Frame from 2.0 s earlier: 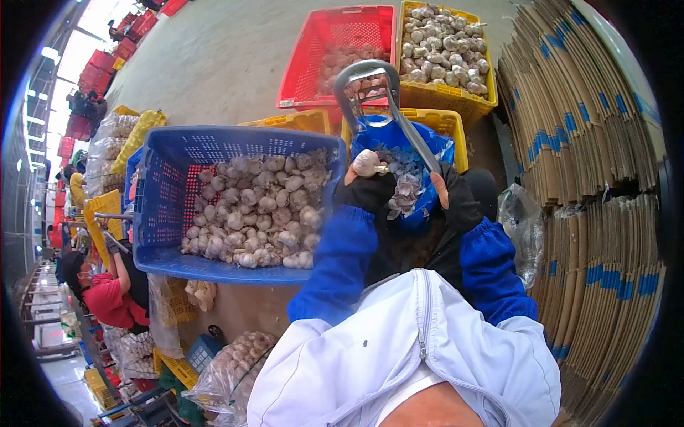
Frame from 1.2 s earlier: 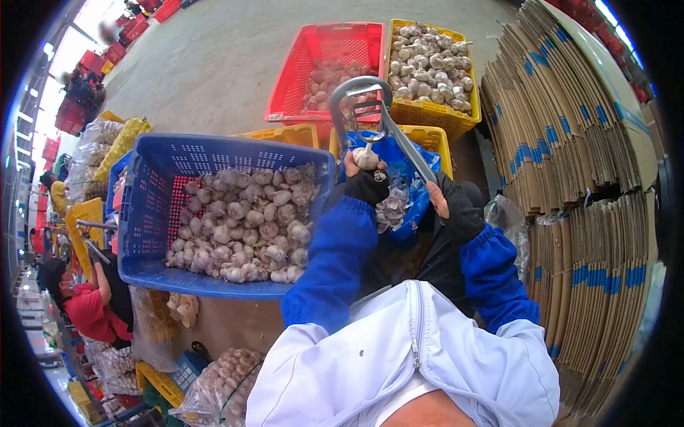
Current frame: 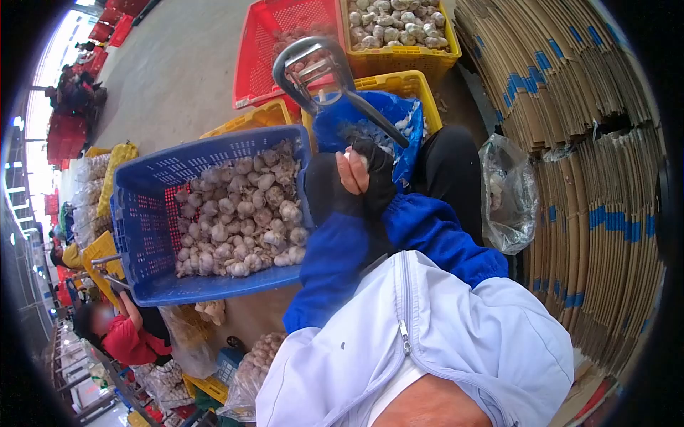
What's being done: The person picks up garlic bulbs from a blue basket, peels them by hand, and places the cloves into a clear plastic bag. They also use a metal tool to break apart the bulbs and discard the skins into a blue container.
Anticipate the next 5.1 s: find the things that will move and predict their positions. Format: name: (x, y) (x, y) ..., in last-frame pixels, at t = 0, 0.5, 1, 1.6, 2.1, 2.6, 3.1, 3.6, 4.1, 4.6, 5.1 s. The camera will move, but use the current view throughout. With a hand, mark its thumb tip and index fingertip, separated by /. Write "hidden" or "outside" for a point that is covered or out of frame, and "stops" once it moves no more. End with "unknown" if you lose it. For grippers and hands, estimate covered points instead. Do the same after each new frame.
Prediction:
white garlic bulb: (357, 162) (377, 172) (373, 173) (372, 182) (358, 173) (371, 177) (362, 178) (357, 176) (364, 186) (345, 185) (482, 163)
left hand: (360, 156)/(362, 148) (370, 170)/(373, 157) (349, 176)/(363, 164) (347, 180)/(368, 174) (345, 178)/(355, 165) (376, 187)/(372, 169) (357, 170)/(371, 166) (363, 186)/(356, 175) (368, 192)/(345, 168) (332, 182)/(352, 182) (307, 185)/(307, 186)
right hand: (352, 156)/(354, 154) (395, 135)/(382, 140) (376, 167)/(368, 151) (379, 168)/(369, 158) (359, 174)/(353, 166) (366, 166)/(363, 168) (359, 164)/(356, 161) (365, 160)/(355, 153) (365, 163)/(359, 164) (370, 148)/(373, 141) (473, 160)/(474, 147)

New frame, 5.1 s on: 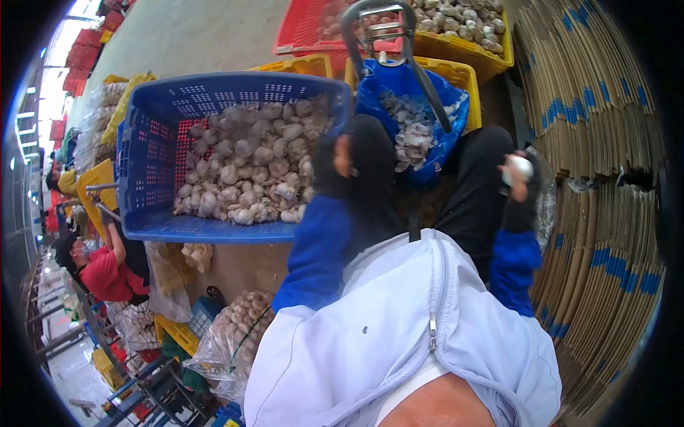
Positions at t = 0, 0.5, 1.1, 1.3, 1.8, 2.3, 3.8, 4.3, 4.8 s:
white garlic bulb: hidden (307, 153) (388, 91) (385, 84) (382, 78) (371, 92) (372, 86) (383, 80) (377, 90)
left hand: (344, 142)/(342, 143) (314, 153)/(309, 142) (408, 91)/(395, 95) (407, 85)/(388, 88) (398, 79)/(370, 74) (348, 84)/(372, 80) (349, 78)/(377, 75) (355, 63)/(381, 67) (364, 81)/(385, 83)
right hand: (511, 164)/(514, 152) (487, 143)/(494, 129) (453, 126)/(456, 116) (456, 126)/(463, 115) (432, 111)/(441, 109) (438, 117)/(444, 117) (426, 109)/(436, 105) (441, 121)/(451, 112) (428, 107)/(438, 101)

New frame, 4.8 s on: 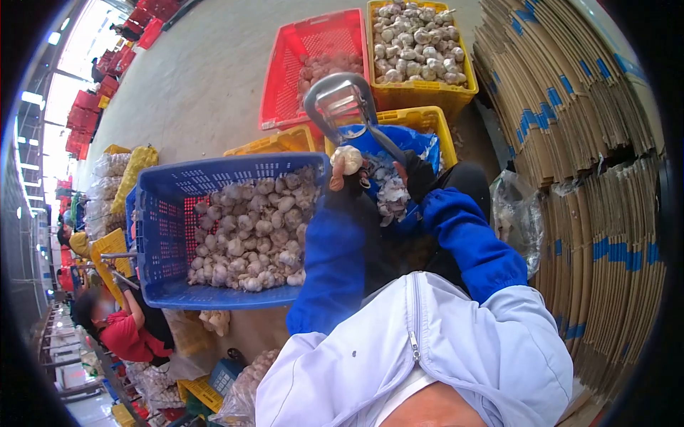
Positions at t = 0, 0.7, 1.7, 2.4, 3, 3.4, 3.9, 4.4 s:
white garlic bulb: (347, 160) (380, 191) (355, 185) (519, 214) hidden hidden hidden hidden
white garlic bulb: hidden hidden hidden hidden (286, 188) (343, 158) (351, 149) (353, 151)
left hand: (334, 155)/(354, 152) (379, 190)/(377, 180) (336, 182)/(352, 179) (293, 214)/(279, 209) (291, 194)/(294, 188) (343, 165)/(351, 154) (354, 153)/(354, 145) (344, 148)/(356, 142)
right hand: (397, 164)/(405, 156) (389, 170)/(377, 178) (379, 190)/(385, 170) (522, 199)/(519, 197) (403, 175)/(411, 154) (413, 180)/(418, 168) (412, 179)/(421, 168) (398, 166)/(406, 158)

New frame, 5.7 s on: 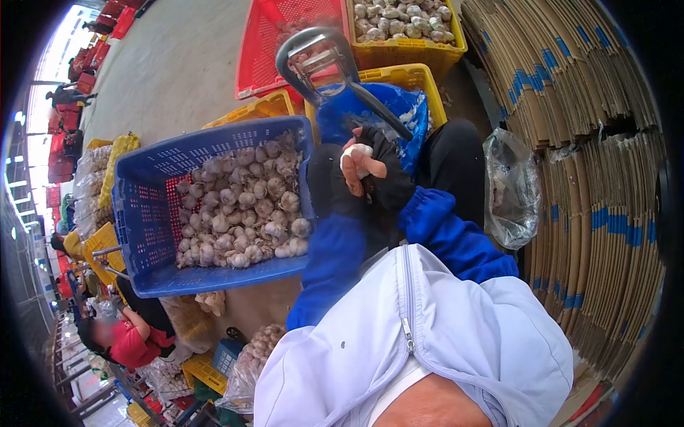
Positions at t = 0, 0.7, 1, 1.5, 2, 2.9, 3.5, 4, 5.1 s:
white garlic bulb: (357, 159) (337, 168) (341, 169) (348, 162) (355, 165) (351, 170) (352, 174) (359, 180) hidden
left hand: (353, 158)/(360, 148) (315, 166)/(336, 156) (320, 153)/(350, 155) (328, 159)/(348, 149) (344, 165)/(346, 147) (318, 163)/(343, 151) (336, 168)/(358, 165) (334, 175)/(350, 168) (285, 192)/(287, 187)
right hand: (363, 138)/(356, 132) (358, 145)/(351, 150) (350, 160)/(339, 158) (360, 149)/(359, 150) (362, 143)/(343, 147) (350, 179)/(348, 153) (354, 154)/(347, 169) (354, 191)/(351, 163) (350, 199)/(344, 184)

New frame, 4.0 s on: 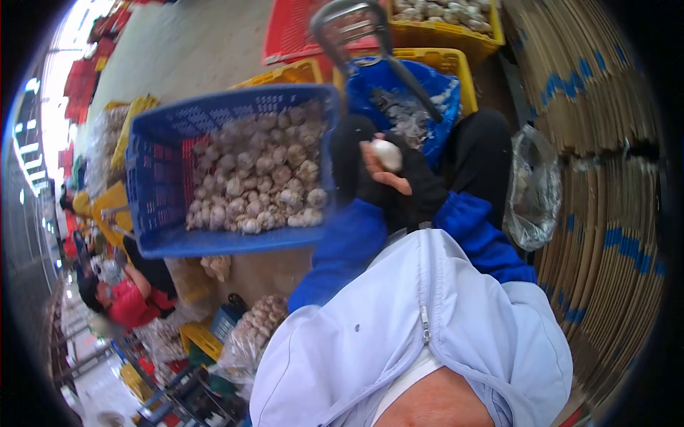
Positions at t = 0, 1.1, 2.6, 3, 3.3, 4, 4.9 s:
white garlic bulb: hidden hidden (369, 78) (369, 77) (368, 75) (356, 90) (327, 94)
left hand: (360, 147)/(377, 143) (305, 161)/(307, 156) (365, 81)/(376, 74) (359, 76)/(373, 70) (359, 75)/(373, 67) (335, 94)/(361, 87) (330, 111)/(312, 89)
right hand: (380, 165)/(381, 136) (374, 173)/(370, 157) (424, 114)/(435, 104) (430, 118)/(442, 106) (422, 111)/(430, 103) (416, 104)/(424, 98) (351, 109)/(351, 99)

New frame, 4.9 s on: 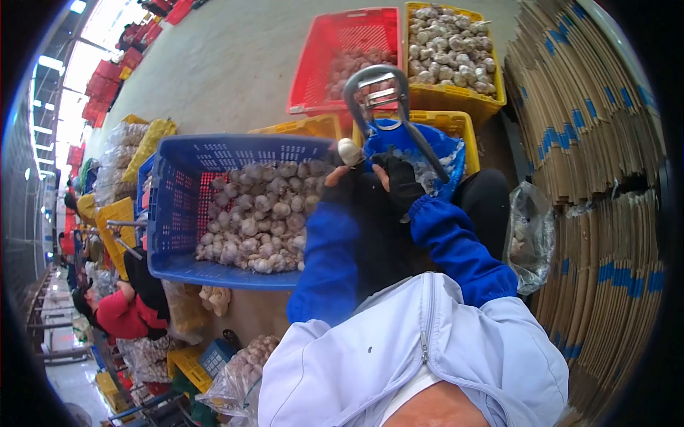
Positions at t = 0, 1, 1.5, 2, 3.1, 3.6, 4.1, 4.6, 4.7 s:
white garlic bulb: (349, 152) (384, 199) (393, 205) (392, 199) (422, 209) (400, 210) (409, 217) (380, 206) (392, 206)
left hand: (350, 168)/(337, 146) (366, 181)/(380, 185) (369, 191)/(380, 184) (380, 195)/(385, 184) (406, 194)/(421, 190) (390, 203)/(403, 193) (411, 214)/(397, 185) (360, 191)/(385, 192) (373, 199)/(395, 201)
right hand: (371, 168)/(371, 159) (399, 190)/(387, 194) (399, 202)/(395, 191) (428, 178)/(417, 180) (460, 176)/(453, 172) (443, 186)/(430, 176) (403, 210)/(398, 203) (413, 197)/(414, 186) (406, 197)/(398, 196)

